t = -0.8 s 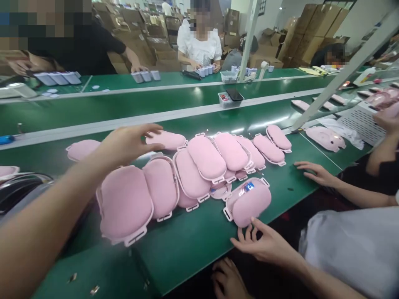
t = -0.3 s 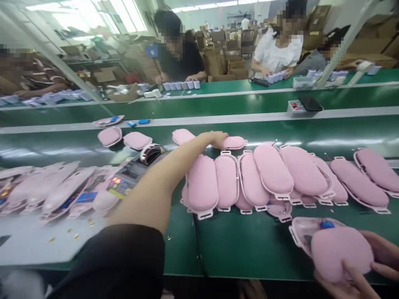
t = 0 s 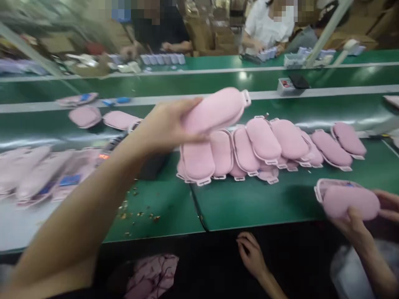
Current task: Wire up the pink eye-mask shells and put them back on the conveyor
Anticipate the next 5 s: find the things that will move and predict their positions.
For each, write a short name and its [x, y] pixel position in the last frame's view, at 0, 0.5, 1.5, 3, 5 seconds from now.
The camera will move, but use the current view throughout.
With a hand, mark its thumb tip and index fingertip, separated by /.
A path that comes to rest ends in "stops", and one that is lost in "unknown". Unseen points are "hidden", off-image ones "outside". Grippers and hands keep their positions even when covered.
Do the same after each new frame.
pink eye-mask shell: [213, 112] [236, 221] [224, 200] [217, 202] [217, 207]
left hand: [211, 143]/[209, 111] [227, 232]/[231, 207] [210, 196]/[215, 191] [207, 196]/[214, 193] [207, 202]/[216, 201]
right hand: [243, 242]/[235, 242] [259, 227]/[258, 207] [219, 209]/[218, 212] [217, 213]/[212, 210] [222, 215]/[217, 213]

